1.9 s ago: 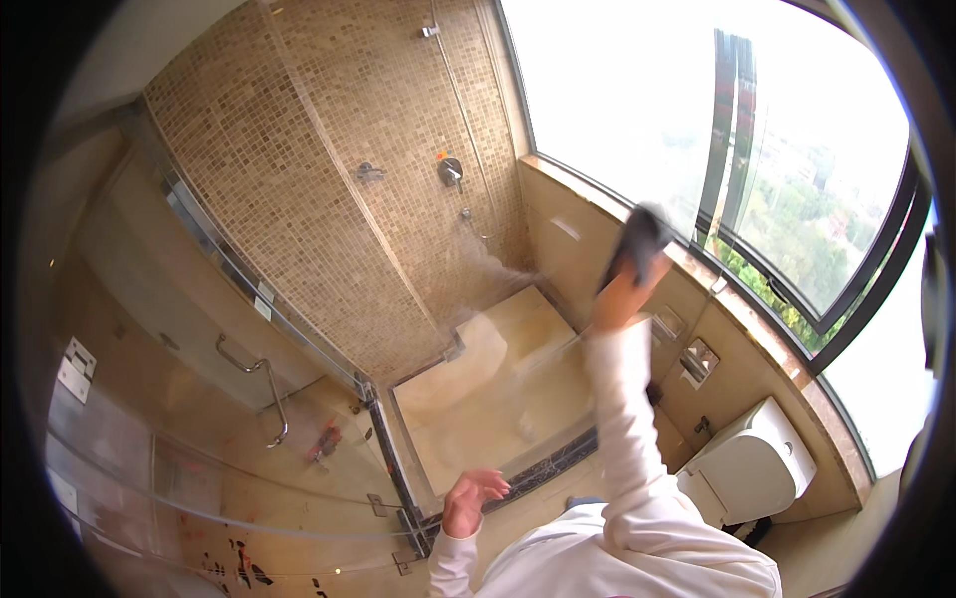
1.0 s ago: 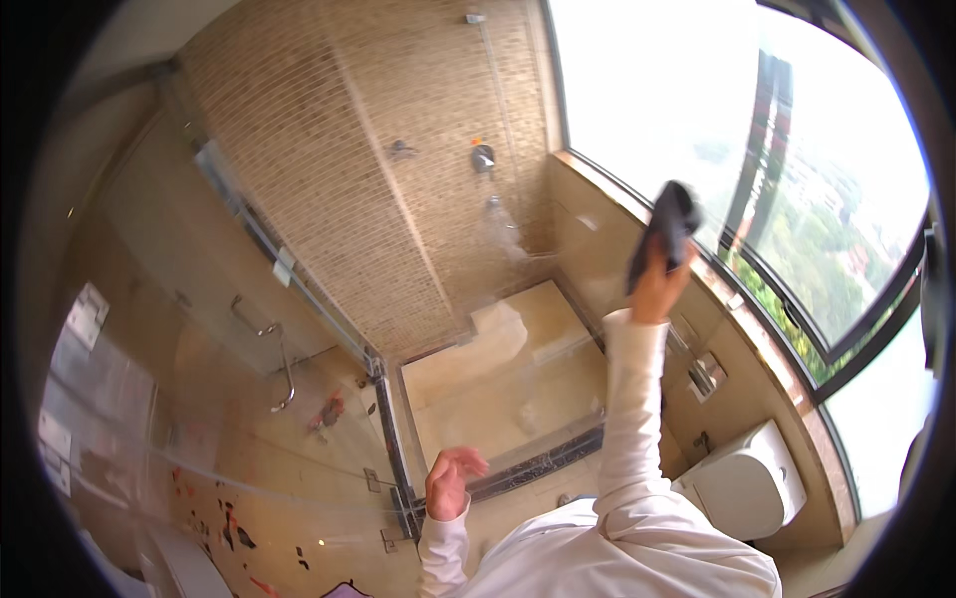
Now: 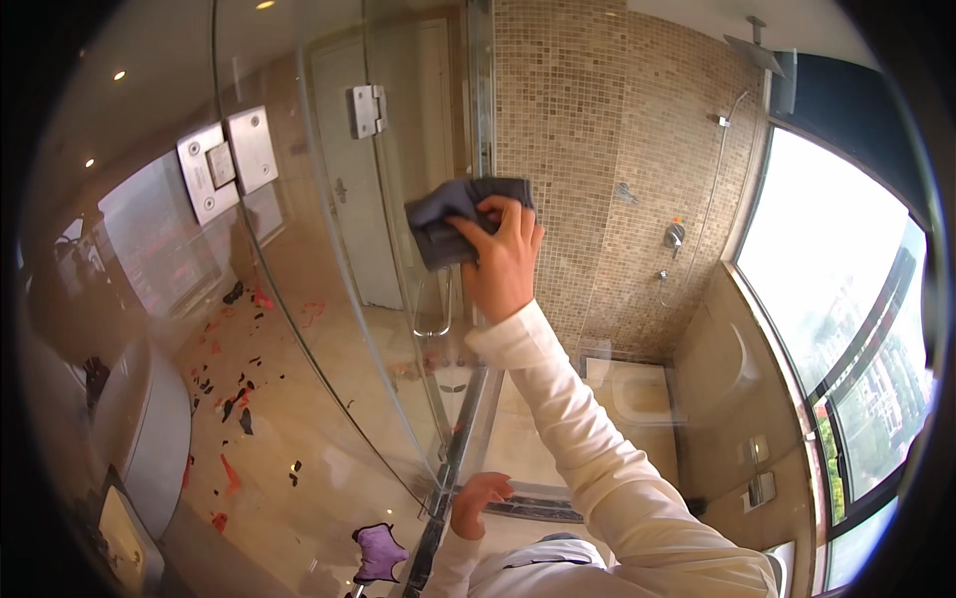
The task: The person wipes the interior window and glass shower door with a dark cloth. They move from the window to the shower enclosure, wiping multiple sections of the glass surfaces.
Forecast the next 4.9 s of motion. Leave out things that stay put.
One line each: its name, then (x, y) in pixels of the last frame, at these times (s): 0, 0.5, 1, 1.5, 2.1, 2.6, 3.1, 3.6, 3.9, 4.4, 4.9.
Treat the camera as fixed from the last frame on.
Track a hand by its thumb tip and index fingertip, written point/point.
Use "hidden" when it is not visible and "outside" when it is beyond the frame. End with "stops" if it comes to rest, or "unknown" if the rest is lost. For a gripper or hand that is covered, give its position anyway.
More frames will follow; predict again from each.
dark gray cleaning cloth: (465, 218) (710, 312) (829, 321) (796, 396) (736, 312) (713, 336) (729, 343) (796, 373) (764, 415) (719, 410) (588, 343)
left hand: (487, 489)/(503, 479) (584, 462)/(593, 458) (700, 454)/(703, 453) (691, 461)/(698, 468) (537, 467)/(560, 474) (498, 494)/(514, 491) (548, 483)/(562, 481) (655, 482)/(659, 483) (680, 484)/(684, 482) (631, 496)/(635, 495) (517, 499)/(529, 497)
right hand: (483, 257)/(466, 226) (710, 329)/(717, 319) (823, 332)/(830, 331) (795, 396)/(798, 393) (701, 340)/(723, 327) (681, 352)/(701, 345) (710, 362)/(727, 349) (782, 383)/(795, 379) (757, 415)/(770, 412) (722, 407)/(734, 400) (587, 356)/(585, 341)

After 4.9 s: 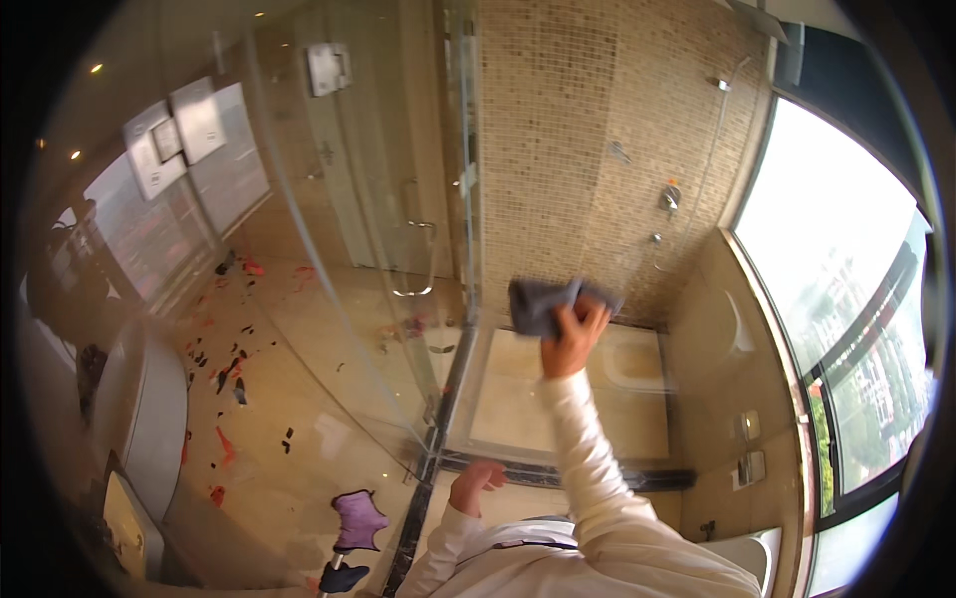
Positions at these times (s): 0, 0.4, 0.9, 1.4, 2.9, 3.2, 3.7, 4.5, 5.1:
dark gray cleaning cloth: (559, 305) (377, 267) (330, 235) (546, 247) (702, 372) (755, 273) (448, 105) (808, 271) (668, 430)
left hand: (485, 470)/(499, 468) (468, 466)/(481, 463) (426, 436)/(438, 431) (520, 418)/(531, 417) (616, 470)/(621, 472) (511, 461)/(525, 455) (449, 447)/(463, 448) (511, 447)/(522, 449) (643, 434)/(640, 379)
right hand: (558, 319)/(555, 302) (385, 272)/(374, 266) (343, 239)/(331, 229) (566, 261)/(557, 242) (715, 365)/(733, 358) (724, 286)/(747, 275) (437, 163)/(422, 114) (795, 284)/(811, 274) (686, 414)/(678, 396)

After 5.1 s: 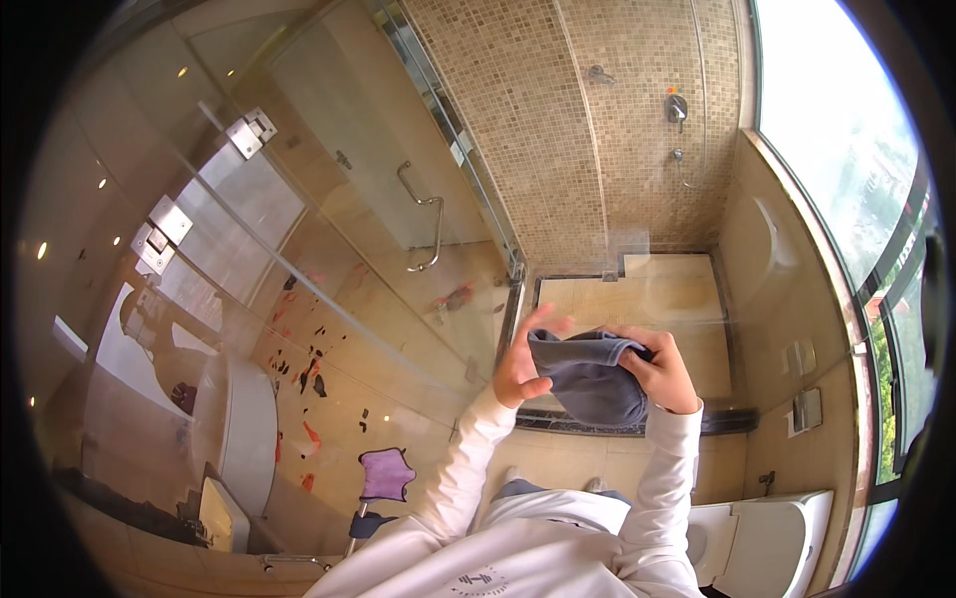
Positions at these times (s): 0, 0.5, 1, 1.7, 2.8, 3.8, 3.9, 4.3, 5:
dark gray cleaning cloth: (592, 375) (515, 364) (421, 332) (391, 301) (459, 358) (440, 103) (518, 106) (295, 157) (517, 56)
left hand: (549, 380)/(558, 316) (488, 357)/(497, 348) (392, 328)/(411, 297) (371, 302)/(360, 299) (433, 346)/(451, 326) (511, 128)/(484, 68) (573, 145)/(571, 81) (341, 152)/(308, 125) (578, 95)/(573, 28)
right hand: (616, 356)/(601, 334) (540, 340)/(529, 328) (433, 309)/(437, 311) (423, 276)/(425, 273) (502, 315)/(492, 306) (597, 345)/(584, 352) (599, 347)/(587, 355) (555, 302)/(544, 316) (633, 311)/(614, 323)

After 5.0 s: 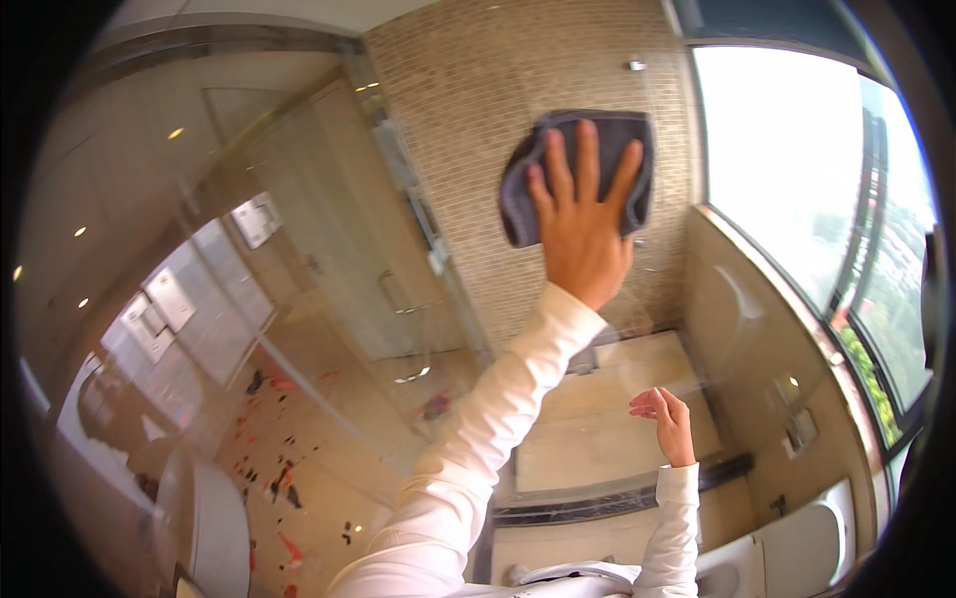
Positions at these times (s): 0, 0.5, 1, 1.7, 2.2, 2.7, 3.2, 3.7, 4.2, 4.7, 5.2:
dark gray cleaning cloth: (578, 175) (538, 218) (263, 329) (661, 208) (369, 243) (327, 361) (687, 304) (307, 309) (421, 383) (684, 332) (305, 361)
left hand: (625, 211)/(631, 154) (558, 251)/(589, 195) (287, 320)/(262, 307) (688, 245)/(703, 190) (409, 277)/(395, 233) (361, 343)/(326, 342) (701, 336)/(722, 297) (354, 320)/(327, 293) (472, 384)/(435, 364) (687, 363)/(709, 332) (340, 360)/(312, 342)
right hand: (655, 389)/(638, 404) (679, 381)/(664, 392) (574, 360)/(559, 369) (706, 388)/(689, 407) (569, 395)/(595, 425) (570, 407)/(596, 437) (638, 432)/(654, 456) (532, 440)/(563, 456) (549, 457)/(574, 481) (718, 464)/(717, 502) (488, 449)/(521, 467)

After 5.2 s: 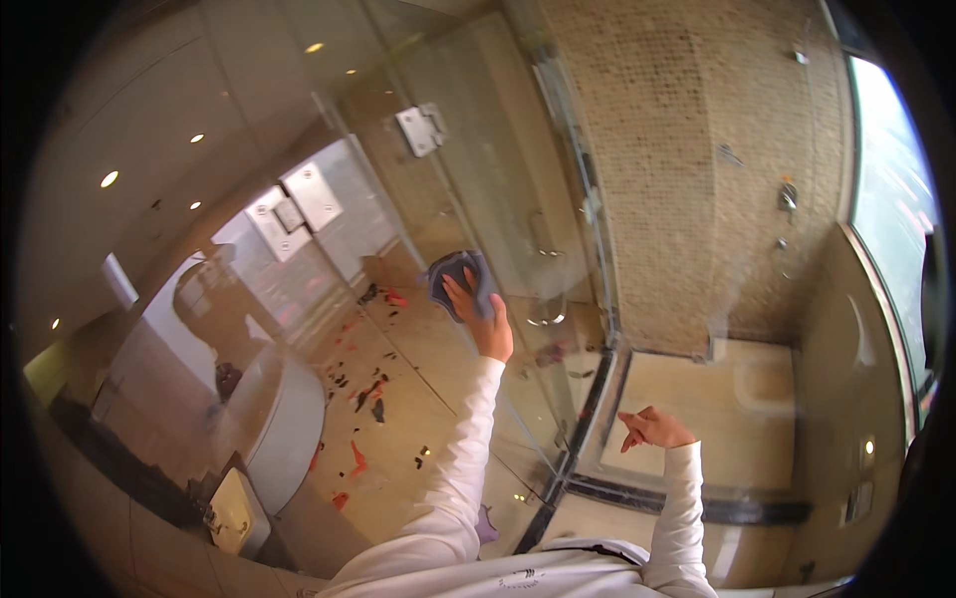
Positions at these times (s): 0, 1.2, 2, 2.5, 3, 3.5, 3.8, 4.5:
dark gray cleaning cloth: (462, 284) (697, 174) (735, 221) (821, 288) (425, 240) (728, 210) (844, 258) (511, 315)
left hand: (503, 290)/(473, 265) (727, 223)/(718, 165) (773, 271)/(767, 210) (827, 329)/(847, 293) (454, 254)/(428, 235) (767, 253)/(768, 201) (858, 303)/(876, 267) (548, 323)/(507, 310)
right hand: (623, 418)/(646, 445) (706, 419)/(722, 450) (787, 466)/(777, 507) unknown

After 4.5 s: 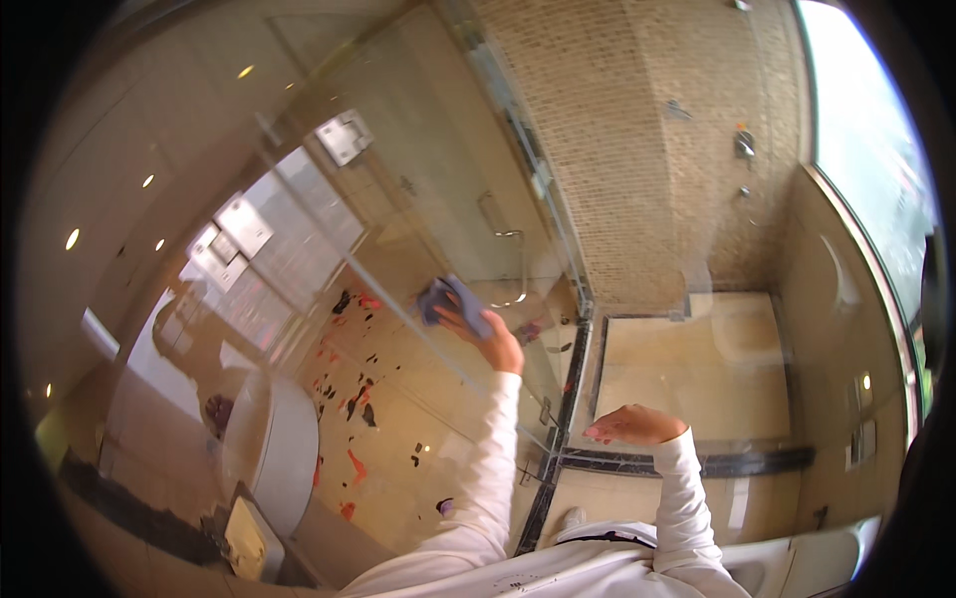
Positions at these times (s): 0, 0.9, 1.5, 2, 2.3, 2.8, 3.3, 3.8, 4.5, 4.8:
dark gray cleaning cloth: (453, 305) (597, 212) (480, 300) (692, 187) (405, 261) (667, 213) (678, 326) (508, 345) (539, 522) (440, 547)
left hand: (489, 307)/(449, 301) (630, 240)/(599, 198) (511, 300)/(472, 308) (723, 228)/(708, 179) (439, 270)/(407, 252) (712, 247)/(699, 201) (680, 344)/(701, 321) (537, 338)/(508, 342) (508, 520)/(527, 507) (387, 587)/(364, 580)
right hand: (600, 434)/(595, 431) (727, 405)/(714, 418) (739, 423)/(727, 438) (793, 423)/(774, 446) (705, 391)/(693, 418) (731, 408)/(713, 423) (754, 446)/(737, 460) (691, 477)/(680, 489) (559, 549)/(562, 515) (447, 543)/(443, 526)

